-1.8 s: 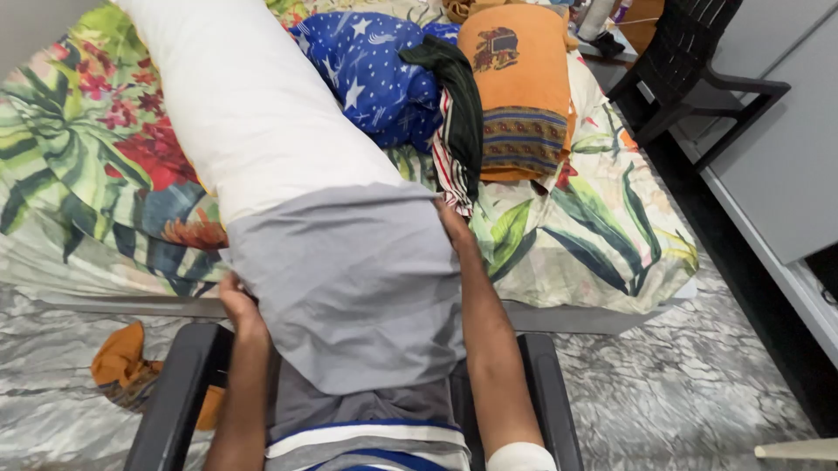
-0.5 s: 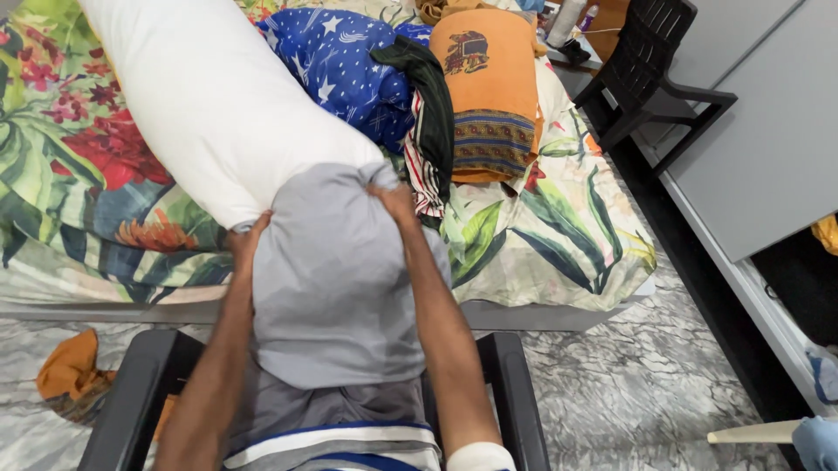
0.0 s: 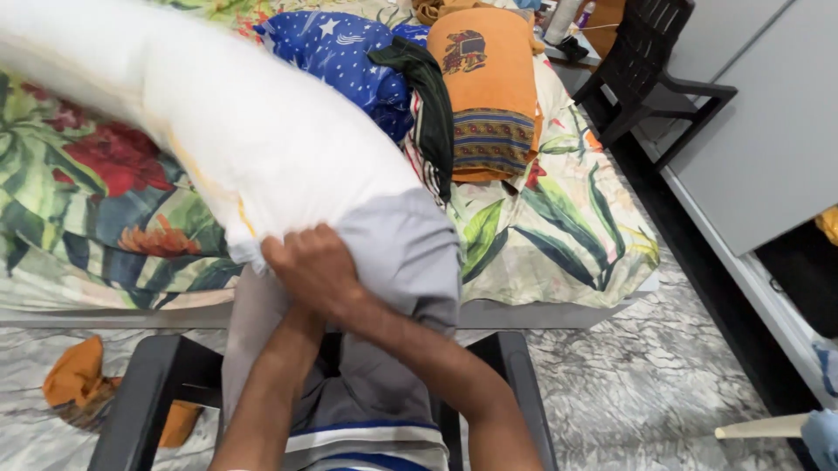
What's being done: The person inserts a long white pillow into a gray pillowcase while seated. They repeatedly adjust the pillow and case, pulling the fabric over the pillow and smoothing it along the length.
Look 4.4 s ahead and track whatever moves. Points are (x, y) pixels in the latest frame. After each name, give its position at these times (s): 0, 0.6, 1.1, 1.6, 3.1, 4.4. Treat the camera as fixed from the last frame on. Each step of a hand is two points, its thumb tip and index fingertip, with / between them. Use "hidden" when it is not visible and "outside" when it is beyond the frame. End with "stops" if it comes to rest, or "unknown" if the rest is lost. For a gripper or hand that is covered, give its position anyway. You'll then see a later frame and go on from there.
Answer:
long white pillow: (236, 111) (193, 161) (187, 156) (187, 167) (180, 159) (181, 158)
gray pillowcase: (399, 255) (380, 319) (384, 322) (399, 315) (391, 320) (389, 335)
left hand: (360, 240)/(356, 239) (325, 315)/(308, 307) (351, 287)/(343, 291) (373, 302)/(368, 296) (382, 303)/(364, 273) (336, 322)/(336, 321)
right hand: (281, 254)/(286, 257) (326, 290)/(318, 263) (430, 282)/(420, 244) (440, 231)/(436, 224) (415, 207)/(413, 215) (417, 254)/(417, 227)

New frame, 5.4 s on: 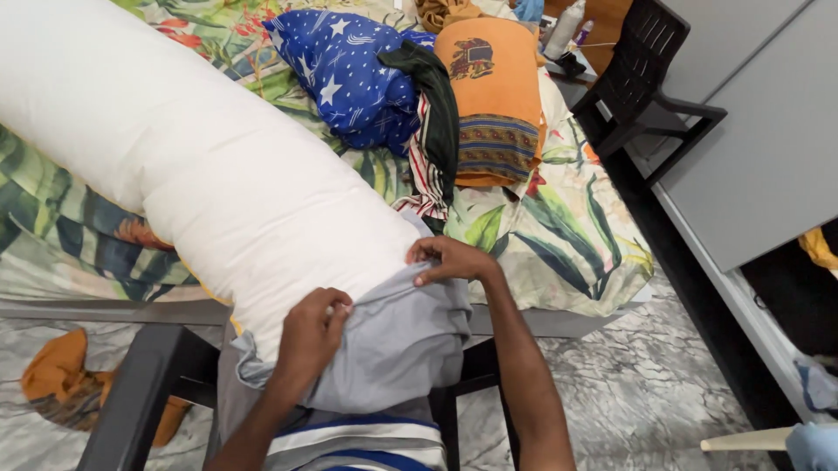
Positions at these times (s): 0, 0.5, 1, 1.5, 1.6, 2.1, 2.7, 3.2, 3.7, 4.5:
long white pillow: (203, 150) (218, 155) (216, 153) (217, 151) (222, 153) (211, 146) (219, 154) (219, 150) (218, 143) (222, 149)
gray pillowcase: (395, 343) (413, 332) (430, 327) (416, 335) (413, 337) (405, 341) (417, 362) (413, 350) (416, 339) (402, 334)
left hand: (348, 309)/(349, 302) (390, 302)/(380, 291) (417, 329)/(407, 325) (399, 293)/(398, 304) (400, 291)/(398, 303) (411, 300)/(406, 307) (440, 346)/(448, 341) (444, 280)/(430, 275) (457, 255)/(443, 249) (421, 265)/(398, 250)
right hand: (417, 284)/(411, 265) (417, 224)/(426, 232) (426, 231)/(451, 235) (457, 277)/(450, 262) (454, 291)/(446, 275) (459, 291)/(447, 284) (466, 300)/(471, 286) (450, 271)/(447, 264) (462, 261)/(457, 259) (478, 305)/(476, 282)

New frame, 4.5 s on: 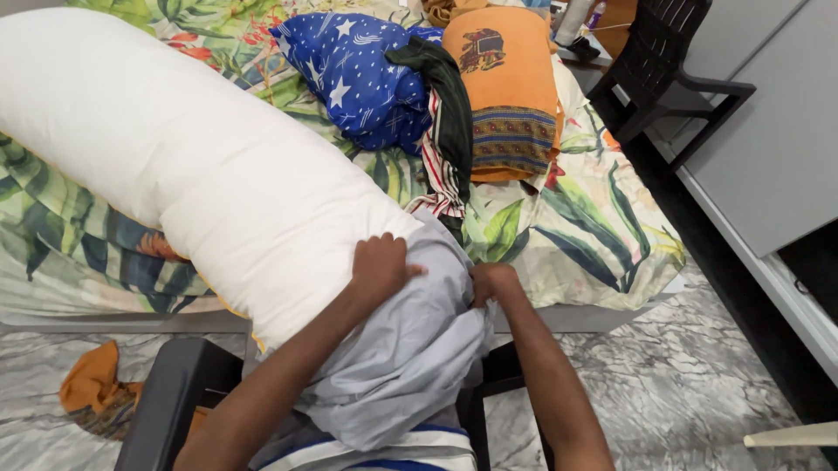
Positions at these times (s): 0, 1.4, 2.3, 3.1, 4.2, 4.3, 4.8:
long white pillow: (216, 160) (207, 157) (198, 159) (197, 151) (204, 152) (199, 152) (202, 161)
gray pillowcase: (403, 343) (376, 329) (361, 338) (355, 309) (360, 317) (345, 313) (349, 323)
left hand: (421, 272)/(397, 257) (277, 331)/(276, 334) (340, 254)/(314, 238) (279, 184)/(270, 196) (229, 295)/(227, 297) (208, 288)/(206, 284) (229, 277)/(225, 284)
right hand: (480, 311)/(477, 287) (464, 256)/(465, 253) (420, 251)/(419, 232) (376, 179)/(375, 178) (418, 212)/(431, 209) (423, 199)/(436, 202) (412, 227)/(420, 227)

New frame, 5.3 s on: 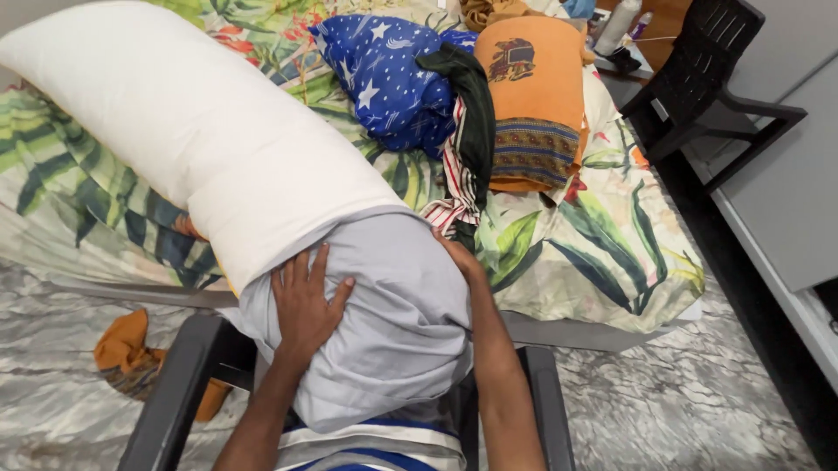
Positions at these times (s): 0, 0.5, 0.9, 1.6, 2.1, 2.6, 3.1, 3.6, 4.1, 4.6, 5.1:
long white pillow: (242, 144) (248, 136) (240, 141) (241, 143) (238, 141) (224, 82) (205, 201) (206, 204) (198, 200) (206, 197) (210, 199)
gray pillowcase: (373, 317) (376, 304) (373, 312) (366, 304) (382, 298) (399, 236) (469, 245) (457, 269) (436, 257) (448, 264) (430, 265)
left hand: (355, 278)/(327, 241) (334, 252)/(301, 226) (310, 231)/(306, 229) (280, 217)/(278, 222) (354, 273)/(316, 241) (353, 175)/(368, 164) (373, 245)/(385, 245) (366, 245)/(341, 206) (365, 240)/(353, 212) (398, 290)/(375, 283) (330, 262)/(325, 287)
right hand: (437, 228)/(432, 247) (421, 220)/(417, 208) (432, 222)/(437, 219) (397, 195)/(416, 186) (427, 223)/(430, 231) (395, 211)/(409, 196) (422, 321)/(434, 298) (437, 220)/(448, 226) (366, 190)/(364, 189) (411, 229)/(429, 228) (383, 257)/(409, 259)

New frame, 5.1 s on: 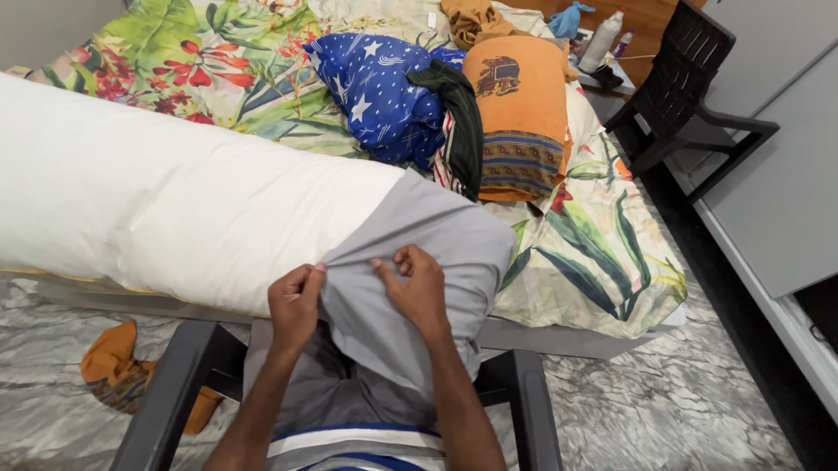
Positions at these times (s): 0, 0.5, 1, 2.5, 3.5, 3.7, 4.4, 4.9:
long white pillow: (203, 212) (201, 216) (203, 207) (209, 219) (251, 155) (297, 114) (290, 169) (269, 195)
gray pillowcase: (419, 275) (415, 291) (403, 280) (393, 301) (401, 310) (425, 315) (418, 322) (432, 322)
left hand: (321, 273)/(316, 298) (357, 289)/(341, 280) (319, 265)/(330, 276) (133, 213)/(47, 247) (141, 112)/(142, 97) (205, 67)/(214, 48) (256, 192)/(274, 204) (224, 254)/(199, 248)
right hand: (373, 267)/(398, 270) (400, 208)/(424, 207) (382, 151)/(386, 160) (387, 208)/(415, 189) (431, 208)/(436, 220) (474, 216)/(475, 233) (461, 219)/(475, 238) (444, 214)/(467, 216)

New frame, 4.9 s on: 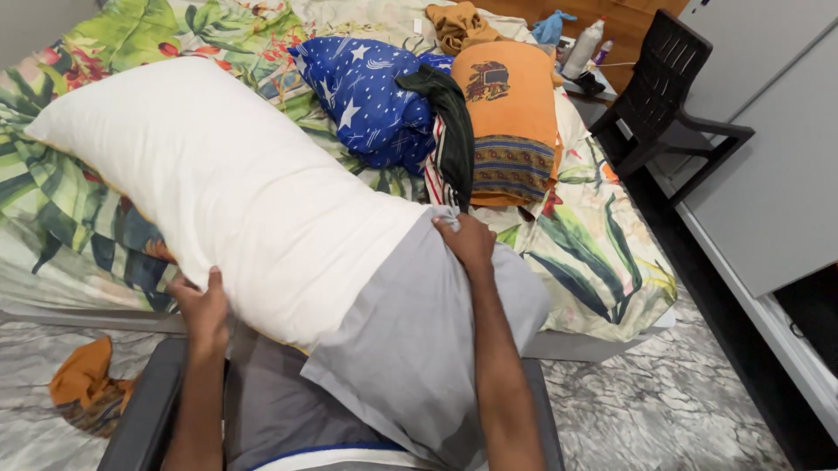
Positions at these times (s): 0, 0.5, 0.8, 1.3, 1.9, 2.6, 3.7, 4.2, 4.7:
long white pillow: (255, 203) (258, 195) (265, 202) (265, 201) (267, 210) (255, 218) (262, 197) (245, 206) (257, 182)
left hand: (208, 265)/(182, 259) (334, 210)/(322, 185) (295, 196)/(270, 168) (324, 212)/(310, 182) (320, 234)/(307, 204) (178, 206)/(124, 227) (171, 185)/(179, 183) (147, 178)/(180, 183) (136, 107)/(160, 92)
right hand: (434, 218)/(457, 219) (317, 216)/(342, 196) (400, 222)/(436, 213) (341, 223)/(368, 198) (298, 245)/(321, 213) (362, 231)/(390, 218) (382, 223)/(391, 237) (361, 252)/(375, 263) (367, 239)/(366, 242)

